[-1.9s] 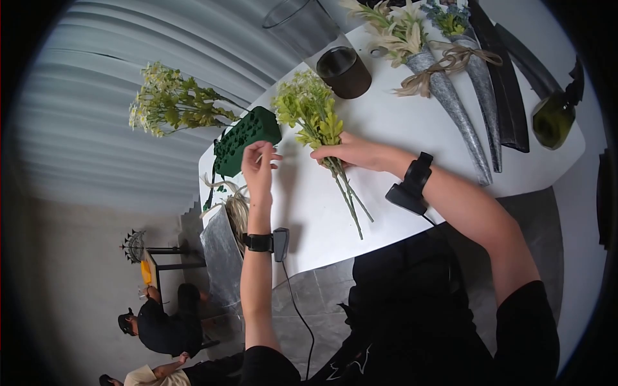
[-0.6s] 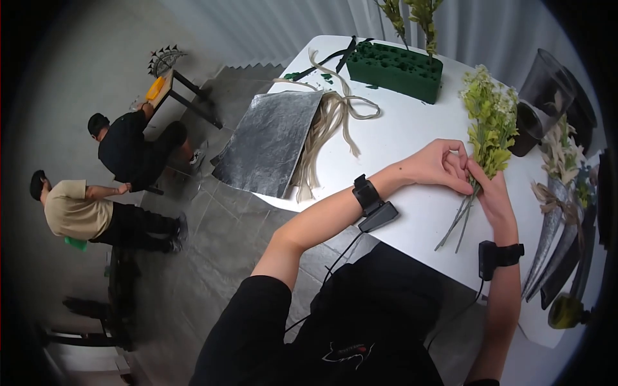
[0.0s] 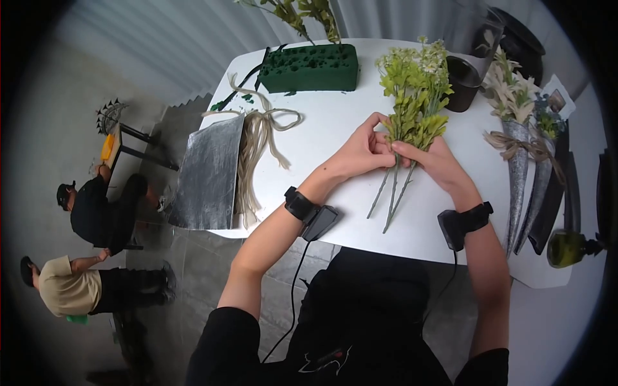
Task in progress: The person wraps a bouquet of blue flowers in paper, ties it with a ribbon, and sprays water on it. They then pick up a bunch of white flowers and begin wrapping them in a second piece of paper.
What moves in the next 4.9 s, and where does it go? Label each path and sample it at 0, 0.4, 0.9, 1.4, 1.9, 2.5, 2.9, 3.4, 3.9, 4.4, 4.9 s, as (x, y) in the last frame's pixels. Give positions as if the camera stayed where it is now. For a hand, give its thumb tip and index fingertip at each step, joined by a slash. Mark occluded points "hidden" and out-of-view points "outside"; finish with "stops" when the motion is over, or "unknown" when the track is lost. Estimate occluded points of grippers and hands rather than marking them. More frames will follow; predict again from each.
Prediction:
white daisy stem: (400, 124) (405, 117) (398, 114) (394, 115) (386, 102) (396, 101) (388, 110) (325, 124) (222, 68) (218, 26) (244, 8)
white daisy stem: (409, 127) (410, 124) (408, 124) (403, 122) (399, 118) (418, 126) stops
white daisy stem: (419, 129) (419, 127) (419, 130) (417, 133) (420, 132) (425, 134) stops
left hand: (394, 161)/(394, 130) (398, 169)/(395, 123) (394, 165)/(393, 118) (392, 164)/(388, 120) (381, 138)/(377, 119) (378, 130)/(377, 126) (360, 153)/(359, 153) (313, 178)/(314, 172) (240, 81)/(255, 82) (251, 30)/(253, 34) (284, 24)/(283, 24)
right hand: (397, 144)/(395, 136) (396, 156)/(390, 133) (397, 154)/(395, 121) (396, 157)/(394, 128) (398, 160)/(392, 135) (401, 172)/(398, 145) (407, 175)/(397, 129) (401, 164)/(398, 131) (401, 163)/(402, 141) (402, 165)/(396, 134) (403, 165)/(396, 137)

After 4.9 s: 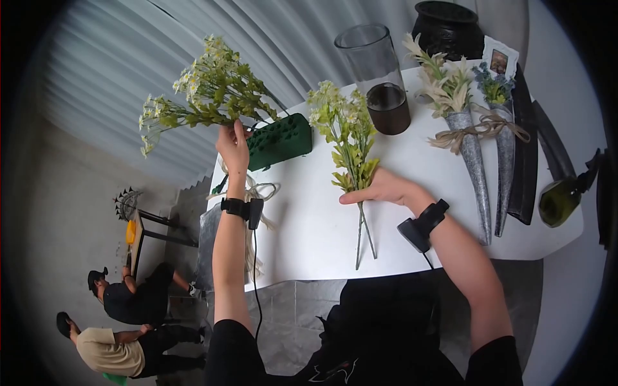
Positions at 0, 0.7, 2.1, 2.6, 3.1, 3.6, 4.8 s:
white daisy stem: (205, 118) (223, 102) (218, 105) (218, 105) (218, 105) (218, 105) hidden
white daisy stem: (350, 164) (349, 166) (346, 168) (345, 174) (340, 182) (334, 181) (224, 177)
white daisy stem: (360, 172) (358, 173) (358, 175) (357, 177) (355, 182) (353, 185) (357, 179)
left hand: (238, 120)/(238, 119) (256, 116)/(254, 119) (295, 155)/(294, 154) (328, 171)/(338, 178) (343, 185)/(341, 177) (335, 181)/(339, 169) (238, 183)/(244, 174)
right hand: (342, 203)/(338, 182) (342, 202)/(344, 187) (342, 205)/(350, 193) (341, 203)/(346, 194) (341, 206)/(335, 188) (341, 213)/(343, 202) (340, 193)/(344, 199)

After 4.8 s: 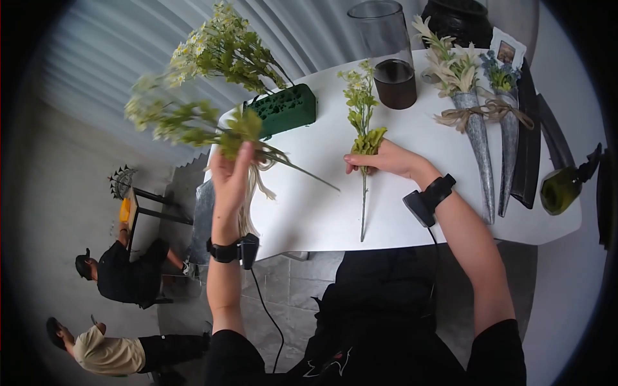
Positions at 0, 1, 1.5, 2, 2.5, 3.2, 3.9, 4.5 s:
white daisy stem: (227, 137) (191, 98) (199, 95) (219, 83) (212, 90) (205, 84) (205, 73) (206, 75)
left hand: (242, 143)/(248, 135) (196, 97)/(206, 100) (204, 95)/(210, 101) (224, 87)/(229, 94) (227, 93)/(232, 97) (216, 90)/(220, 91) (215, 82)/(218, 83) (216, 82)/(218, 81)

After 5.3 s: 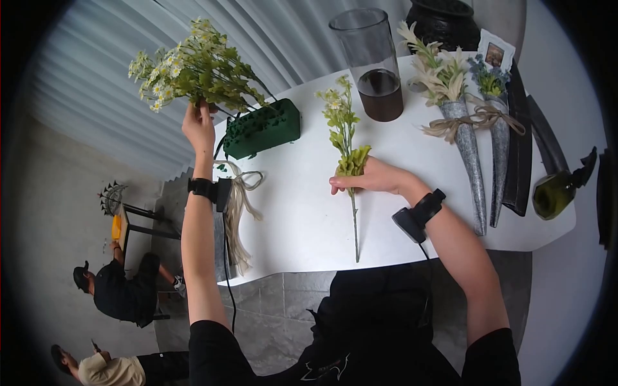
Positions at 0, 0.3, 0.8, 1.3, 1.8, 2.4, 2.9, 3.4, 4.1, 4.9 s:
white daisy stem: (350, 162) (349, 162) (349, 163) (350, 164) (346, 163) (204, 85) (206, 88) (219, 82) (224, 83) (236, 88)
left hand: (202, 100)/(205, 99) (210, 103)/(212, 100) (221, 116)/(208, 112) (323, 148)/(333, 153) (345, 149)/(346, 148) (211, 79)/(213, 81) (213, 86)/(212, 89) (230, 74)/(224, 75) (234, 80)/(229, 81) (289, 134)/(283, 137)
right hand: (332, 182)/(337, 188) (331, 183)/(337, 188) (332, 185)/(338, 189) (331, 187)/(335, 189) (331, 186)/(334, 191) (346, 140)/(332, 175) (340, 146)/(333, 180) (341, 146)/(334, 180) (340, 149)/(334, 180) (338, 152)/(333, 180)

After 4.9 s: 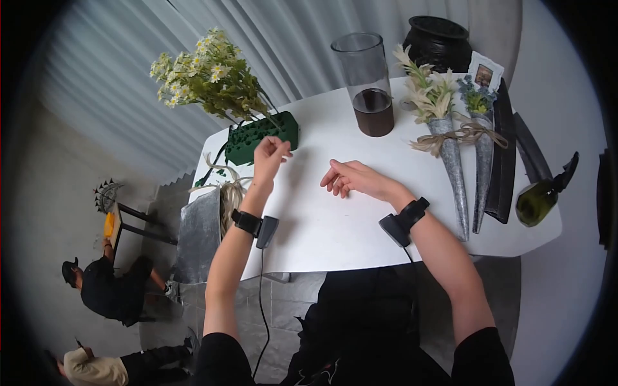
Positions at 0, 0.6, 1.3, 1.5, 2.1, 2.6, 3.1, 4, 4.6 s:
cream lily bouquet in silver paper cone: (446, 145) (446, 145) (446, 145) (446, 145) (441, 145) (444, 136) (458, 101) (349, 171) (331, 167)
tan raffia ribbon: (441, 138) (441, 138) (441, 138) (441, 138) (441, 138) (445, 127) (465, 98) (356, 170) (336, 163)
left hand: (288, 143)/(282, 146) (331, 161)/(323, 165) (333, 167)/(323, 170) (333, 167)/(322, 171) (333, 168)/(322, 170) (332, 168)/(321, 171) (331, 168)/(322, 172) (315, 155)/(314, 146) (312, 157)/(299, 140)
right hand: (332, 161)/(326, 187) (329, 187)/(326, 188) (335, 187)/(337, 185) (380, 183)/(381, 175) (439, 206)/(453, 192) (440, 205)/(445, 180) (436, 213)/(462, 173) (365, 254)/(369, 219) (341, 238)/(346, 225)

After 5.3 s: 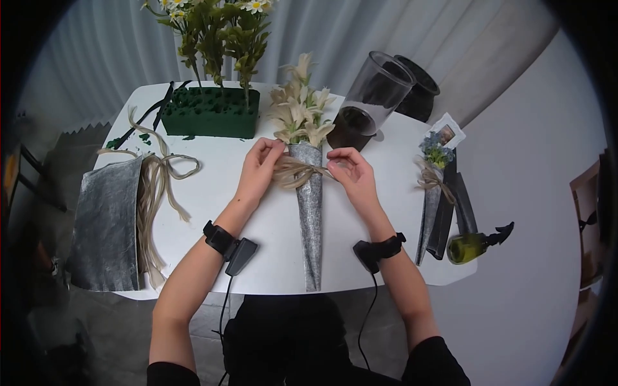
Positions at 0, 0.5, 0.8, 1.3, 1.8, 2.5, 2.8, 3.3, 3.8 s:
tan raffia ribbon: (303, 169) (301, 171) (301, 170) (299, 170) (292, 167) (295, 165) (302, 167) (301, 165) (292, 156)
left hand: (281, 145)/(283, 148) (295, 169)/(288, 165) (294, 176)/(288, 170) (298, 176)/(297, 160) (287, 174)/(286, 174) (288, 172)/(283, 171) (289, 165)/(295, 165) (291, 164)/(288, 163) (258, 142)/(255, 146)
right hand: (330, 165)/(332, 156) (320, 185)/(322, 160) (328, 181)/(331, 160) (323, 202)/(327, 179) (312, 203)/(311, 191) (316, 192)/(313, 180) (323, 186)/(324, 178) (318, 191)/(320, 179) (320, 187)/(320, 175)

